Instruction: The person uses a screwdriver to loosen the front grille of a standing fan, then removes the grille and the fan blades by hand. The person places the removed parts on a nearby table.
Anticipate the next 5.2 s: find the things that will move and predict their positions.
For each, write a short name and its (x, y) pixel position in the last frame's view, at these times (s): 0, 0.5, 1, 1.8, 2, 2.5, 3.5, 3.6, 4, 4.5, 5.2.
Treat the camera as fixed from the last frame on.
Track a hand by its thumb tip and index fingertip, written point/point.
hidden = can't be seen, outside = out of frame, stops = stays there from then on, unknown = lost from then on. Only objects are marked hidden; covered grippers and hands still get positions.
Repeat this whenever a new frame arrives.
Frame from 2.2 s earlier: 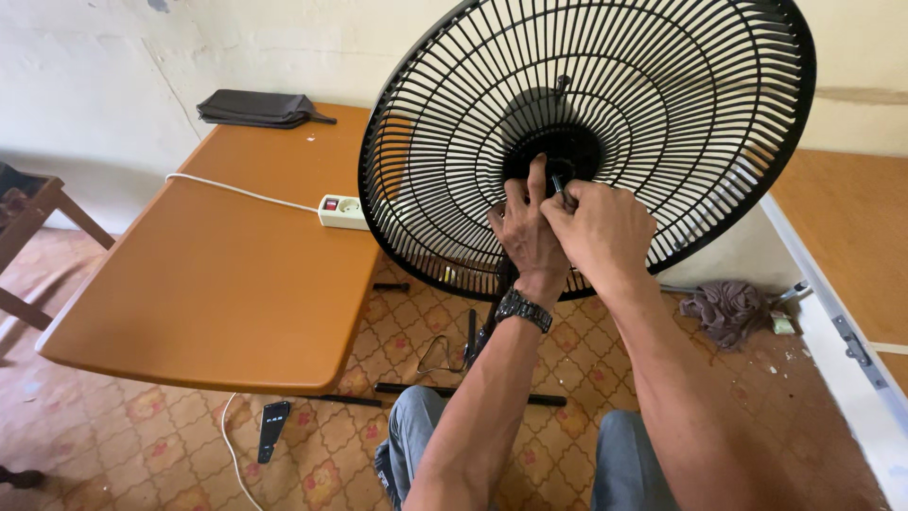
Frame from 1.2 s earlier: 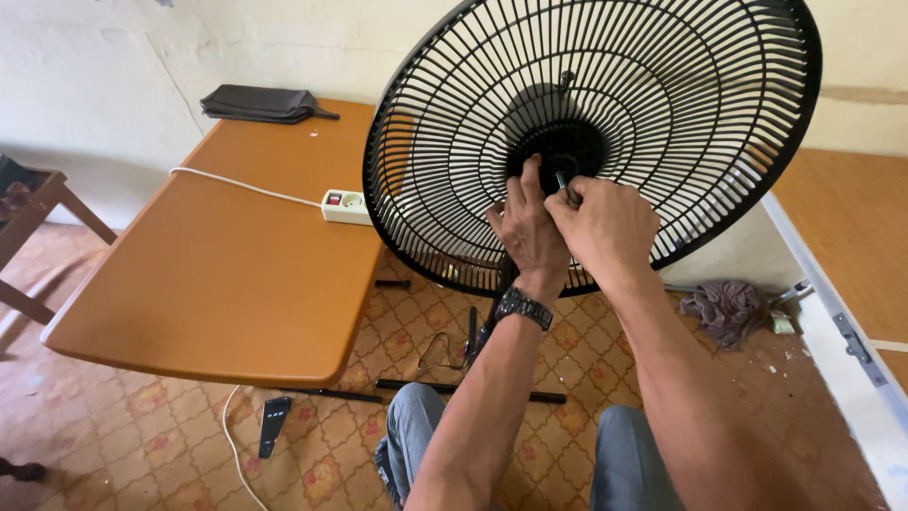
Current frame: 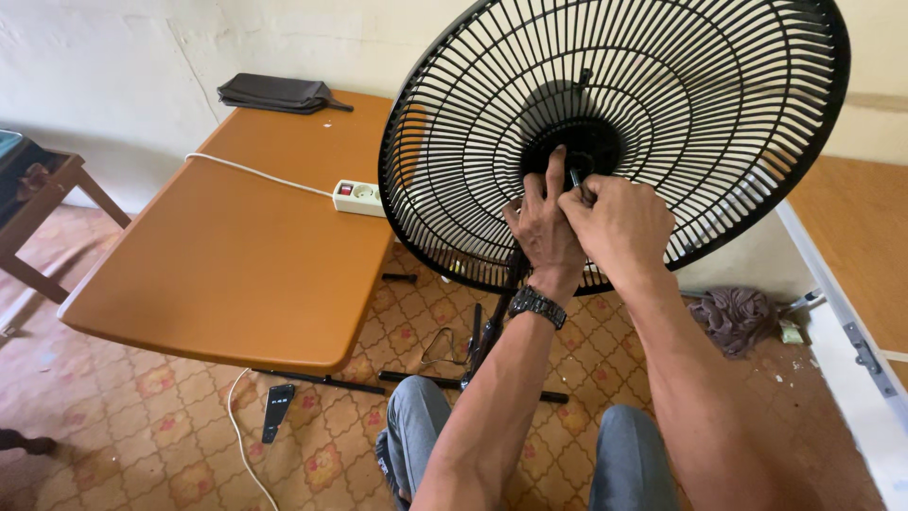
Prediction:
left hand: (584, 188)/(555, 148) (580, 187)/(555, 148) (577, 177)/(550, 169) (568, 193)/(545, 175) (571, 188)/(542, 166) (566, 194)/(542, 179) (571, 192)/(545, 155) (574, 188)/(551, 146) (564, 196)/(543, 180) (566, 190)/(547, 151) (567, 188)/(557, 145)

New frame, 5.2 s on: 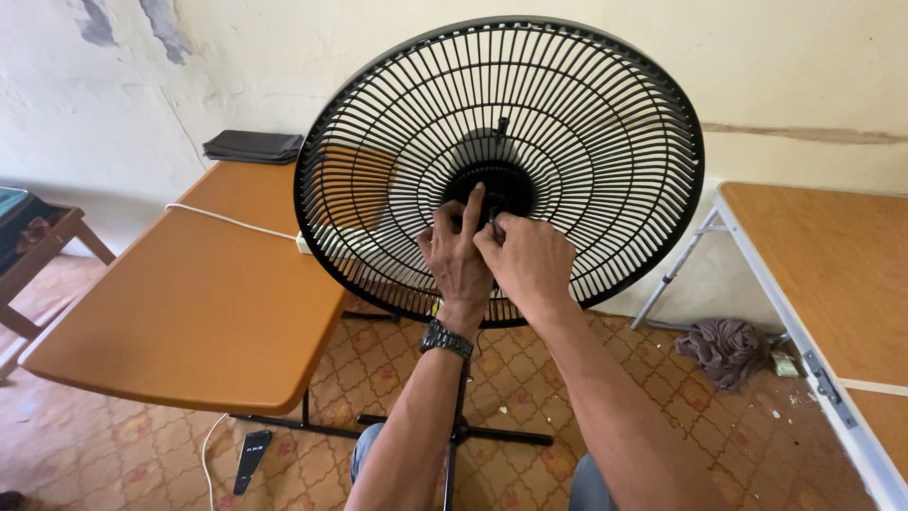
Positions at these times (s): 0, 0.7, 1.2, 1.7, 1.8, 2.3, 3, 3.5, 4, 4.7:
left hand: (493, 223)/(475, 185) (490, 225)/(473, 187) (489, 221)/(473, 187) (488, 222)/(467, 203) (488, 221)/(463, 196) (487, 220)/(465, 201) (492, 222)/(467, 193) (494, 229)/(463, 193) (490, 226)/(465, 189) (487, 224)/(471, 184)
right hand: (486, 230)/(502, 248) (484, 231)/(500, 240) (485, 229)/(501, 240) (484, 225)/(502, 238) (484, 224)/(502, 236) (485, 226)/(501, 244) (486, 225)/(501, 250) (511, 224)/(523, 205) (499, 223)/(513, 201) (498, 222)/(513, 195)

